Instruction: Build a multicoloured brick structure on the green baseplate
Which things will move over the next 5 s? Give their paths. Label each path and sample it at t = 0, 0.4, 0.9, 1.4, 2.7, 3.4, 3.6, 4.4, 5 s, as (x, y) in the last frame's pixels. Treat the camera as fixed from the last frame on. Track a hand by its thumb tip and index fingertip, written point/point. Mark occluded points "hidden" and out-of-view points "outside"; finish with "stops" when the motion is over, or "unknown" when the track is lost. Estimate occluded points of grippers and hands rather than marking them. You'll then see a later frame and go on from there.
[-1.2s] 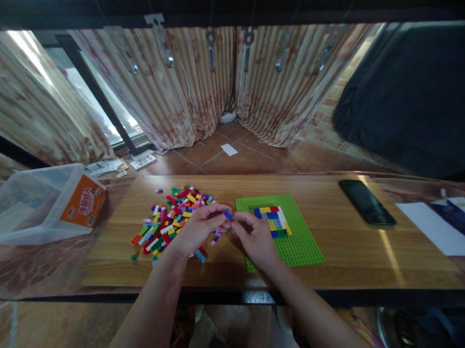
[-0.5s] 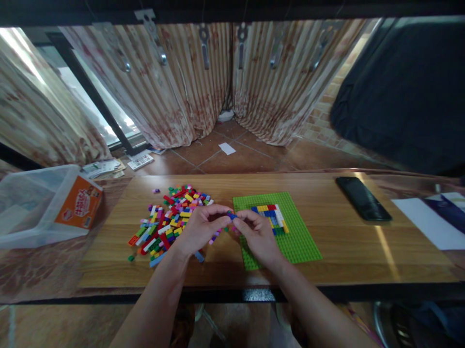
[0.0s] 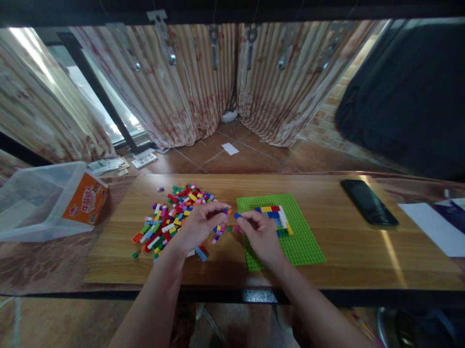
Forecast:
small purple brick: hidden (228, 219) (222, 207) (218, 208) (239, 215) (239, 219) (240, 216) hidden hidden
small pink brick: (236, 229) (236, 229) (236, 229) hidden (237, 220) (237, 222) (240, 220) hidden hidden
left hand: (231, 217)/(233, 211) (231, 217)/(234, 209) (228, 215)/(229, 205) (225, 215)/(229, 206) (242, 221)/(243, 213) (245, 226)/(242, 218) (247, 221)/(243, 214) (247, 221)/(245, 213) (250, 222)/(246, 211)
right hand: (238, 219)/(237, 223) (234, 231)/(229, 227) (241, 220)/(235, 221) (235, 230)/(230, 234) (243, 219)/(245, 214) (240, 225)/(241, 218) (242, 223)/(243, 214) (242, 225)/(240, 217) (244, 226)/(238, 221)

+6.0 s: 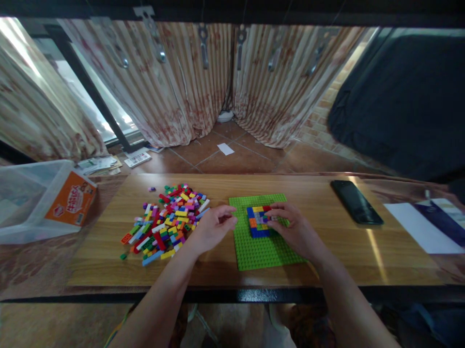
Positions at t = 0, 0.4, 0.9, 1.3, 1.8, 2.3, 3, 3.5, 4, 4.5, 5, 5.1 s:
left hand: (237, 221)/(239, 213) (236, 221)/(239, 214) (239, 222)/(242, 215) (242, 222)/(245, 216) (244, 218)/(247, 207) (253, 227)/(261, 214) (254, 232)/(261, 215) (207, 202)/(213, 195) (207, 206)/(208, 206) stops
right hand: (268, 220)/(264, 218) (265, 220)/(260, 217) (265, 218)/(259, 215) (262, 220)/(257, 207) (281, 207)/(274, 201) (272, 213)/(267, 208) stops

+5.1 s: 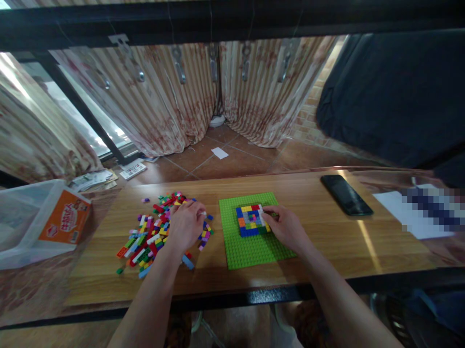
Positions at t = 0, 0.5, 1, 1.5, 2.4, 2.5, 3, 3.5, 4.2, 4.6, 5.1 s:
long white brick: (203, 214) (225, 219) (242, 223) (198, 215) hidden hidden hidden (196, 212) stops
long light blue brick: (197, 220) (197, 220) (197, 220) hidden hidden hidden (209, 218) (245, 229) (260, 224) stops
left hand: (202, 214)/(205, 214) (226, 213)/(223, 205) (240, 218)/(237, 215) (201, 206)/(203, 209) (197, 220)/(201, 221) (200, 220)/(203, 222) (212, 213)/(215, 210) (245, 223)/(246, 218) (253, 241)/(259, 231) (257, 244)/(261, 227) (257, 243)/(260, 226)
right hand: (264, 215)/(260, 211) (271, 206)/(266, 204) (243, 233)/(241, 221) (279, 204)/(275, 202) (268, 210)/(267, 209) (267, 211)/(266, 209) (266, 212)/(264, 208) (242, 243)/(240, 218) (262, 234)/(254, 214) (264, 232)/(259, 210) (262, 224)/(259, 208)

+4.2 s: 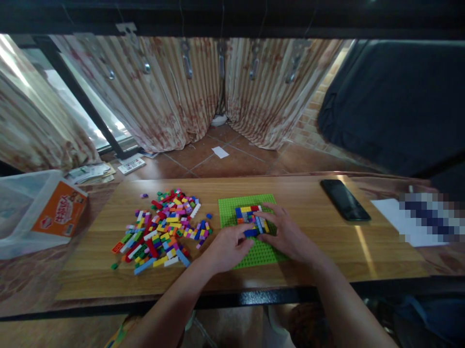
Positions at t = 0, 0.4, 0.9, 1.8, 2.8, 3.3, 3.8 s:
left hand: (252, 242)/(258, 232) (256, 245)/(260, 228) (255, 244)/(259, 227) (255, 245)/(259, 225) (255, 246)/(257, 224) (257, 253)/(263, 232) (256, 251)/(263, 232)
right hand: (261, 235)/(254, 214) (263, 233)/(259, 211) (261, 225)/(258, 209) (262, 219)/(260, 209) (265, 212)/(260, 210) (260, 215)/(259, 210) (259, 216)/(259, 211)

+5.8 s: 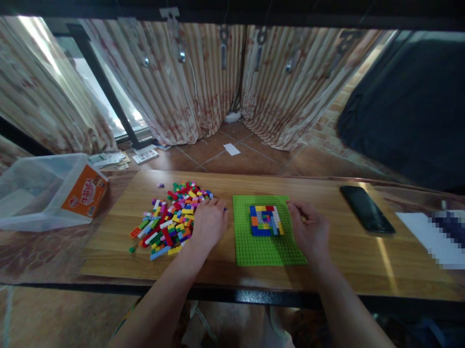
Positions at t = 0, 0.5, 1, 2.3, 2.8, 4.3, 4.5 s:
small blue brick: (225, 209) (261, 225) (285, 221) (280, 230) (279, 230) hidden hidden
left hand: (225, 211)/(227, 210) (263, 230)/(260, 210) (255, 226)/(256, 213) (249, 224)/(254, 215) (249, 224)/(254, 215) (150, 211)/(156, 208) (151, 217)/(155, 217)
right hand: (290, 206)/(285, 206) (265, 229)/(257, 222) (284, 227)/(280, 222) (279, 228)/(281, 227) (279, 228)/(280, 227) (284, 218)/(284, 219) (280, 218)/(280, 220)

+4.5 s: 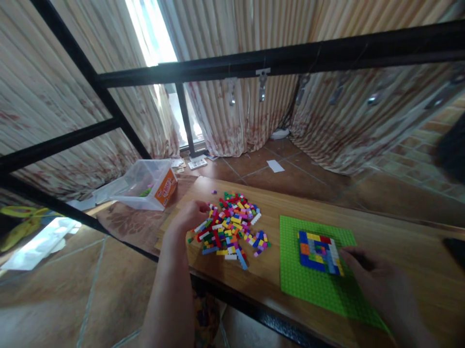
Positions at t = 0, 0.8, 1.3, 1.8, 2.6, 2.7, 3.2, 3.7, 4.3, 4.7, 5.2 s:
long red brick: hidden hidden hidden (282, 233) (313, 270) (329, 261) (328, 254) (328, 256) stops
left hand: (208, 215)/(210, 217) (217, 221)/(216, 219) (218, 214)/(216, 217) (291, 234)/(287, 228) (316, 264)/(315, 254) (314, 260)/(313, 252) (306, 252)/(308, 248) (303, 251)/(305, 248) stops
right hand: (340, 252)/(340, 255) (338, 254)/(338, 254) (338, 254)/(338, 255) (321, 256)/(321, 240) (315, 279)/(311, 254) (327, 274)/(327, 248) (326, 265)/(327, 244) stops

